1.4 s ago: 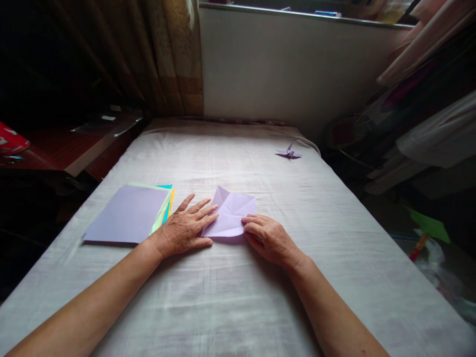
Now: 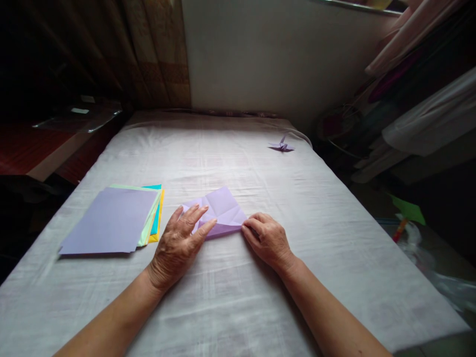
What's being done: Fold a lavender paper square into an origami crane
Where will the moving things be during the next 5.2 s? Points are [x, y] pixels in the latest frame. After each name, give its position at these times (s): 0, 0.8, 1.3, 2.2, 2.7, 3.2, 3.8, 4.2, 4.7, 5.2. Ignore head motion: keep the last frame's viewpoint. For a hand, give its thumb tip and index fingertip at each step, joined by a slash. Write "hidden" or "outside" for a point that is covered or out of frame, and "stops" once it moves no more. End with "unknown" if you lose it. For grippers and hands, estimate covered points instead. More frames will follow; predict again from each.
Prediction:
left hand: [202, 232]/[215, 223] [228, 258]/[231, 233] [227, 259]/[229, 230] stops
right hand: [243, 226]/[242, 229] [251, 226]/[248, 230] [250, 224]/[251, 229] [249, 223]/[252, 229] [244, 238]/[238, 224] [239, 247]/[233, 229] [243, 248]/[239, 228] [242, 248]/[239, 227] [237, 250]/[232, 228] [256, 244]/[250, 224]

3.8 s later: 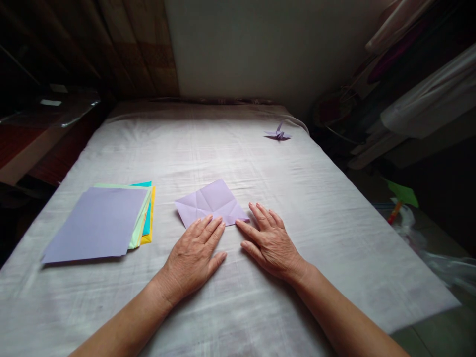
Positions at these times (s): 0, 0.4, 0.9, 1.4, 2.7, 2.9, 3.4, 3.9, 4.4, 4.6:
left hand: [226, 251]/[225, 224] [226, 252]/[225, 224] [226, 252]/[226, 224] [226, 252]/[225, 224] [232, 254]/[229, 225] [232, 255]/[229, 226] [220, 257]/[221, 226] [196, 263]/[199, 229] [178, 251]/[182, 227] [205, 247]/[206, 227]
right hand: [241, 242]/[236, 222] [240, 243]/[236, 221] [235, 245]/[229, 223] [254, 237]/[247, 217] [242, 241]/[239, 219] stops

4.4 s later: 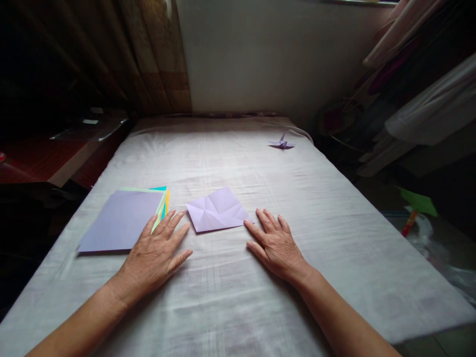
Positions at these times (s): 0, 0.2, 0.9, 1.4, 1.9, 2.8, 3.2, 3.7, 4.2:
folded lavender origami paper: [217, 210] [218, 209] [220, 209] [221, 209] [231, 206] [235, 210] [233, 212] [230, 209] [228, 207]
left hand: [188, 248]/[192, 226] [213, 244]/[214, 226] [228, 241]/[222, 221] [228, 251]/[224, 230] [227, 230]/[221, 214] [222, 236]/[227, 209] [211, 243]/[222, 232] [209, 246]/[217, 227] [212, 253]/[217, 231]
right hand: [247, 241]/[245, 222] [248, 240]/[245, 222] [244, 243]/[239, 229] [245, 243]/[239, 229] [241, 252]/[230, 238] [264, 210]/[250, 202] [256, 222]/[250, 223] [244, 207]/[244, 209] [240, 205]/[242, 208]

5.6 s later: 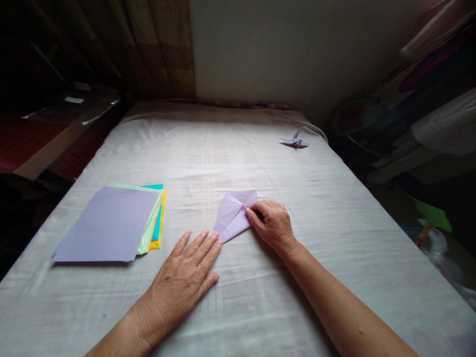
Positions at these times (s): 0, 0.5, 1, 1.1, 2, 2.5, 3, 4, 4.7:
left hand: [220, 272]/[224, 244] [217, 271]/[225, 240] [219, 273]/[227, 241] [220, 273]/[228, 241] [223, 271]/[227, 241] [222, 270]/[227, 240] [223, 272]/[227, 241] [218, 274]/[224, 244] [201, 288]/[207, 257]
right hand: [247, 209]/[250, 215] [246, 209]/[251, 216] [247, 208]/[251, 216] [247, 208]/[251, 216] [240, 242]/[231, 231] [236, 255]/[226, 232] [247, 246]/[240, 224] [228, 253]/[225, 223] [228, 253]/[224, 224]

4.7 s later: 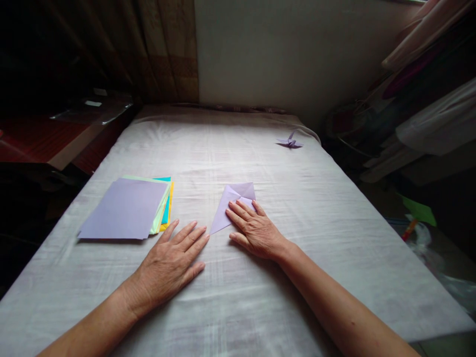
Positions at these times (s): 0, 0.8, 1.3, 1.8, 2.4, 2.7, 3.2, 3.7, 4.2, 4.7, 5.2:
left hand: [205, 263]/[210, 238] [221, 258]/[225, 227] [222, 257]/[224, 226] [220, 256]/[224, 225] [223, 254]/[223, 225] [222, 252]/[223, 221] [221, 252]/[224, 226] [219, 225]/[213, 210] [206, 227]/[214, 211] [217, 243]/[216, 215] [222, 240]/[225, 220]
right hand: [229, 236]/[225, 212] [245, 224]/[245, 200] [223, 227]/[217, 206] [225, 209]/[221, 192] [248, 194]/[243, 184] [245, 208]/[238, 192] [260, 224]/[251, 225] [254, 224]/[248, 227] [254, 223]/[249, 223] [249, 222]/[243, 222] [247, 220]/[243, 222]

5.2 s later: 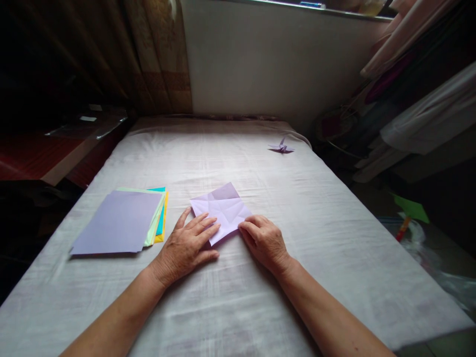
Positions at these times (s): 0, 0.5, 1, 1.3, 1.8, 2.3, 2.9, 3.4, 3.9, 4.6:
left hand: [218, 249]/[220, 229] [209, 223]/[211, 217] [231, 242]/[236, 230] stops
right hand: [242, 228]/[238, 230] [246, 223]/[245, 226] [246, 222]/[245, 224] [249, 221]/[247, 223] [248, 221]/[246, 222] [248, 220]/[246, 223] [250, 219]/[247, 221] [243, 237]/[234, 226] [255, 240]/[249, 225] [248, 243]/[244, 223]

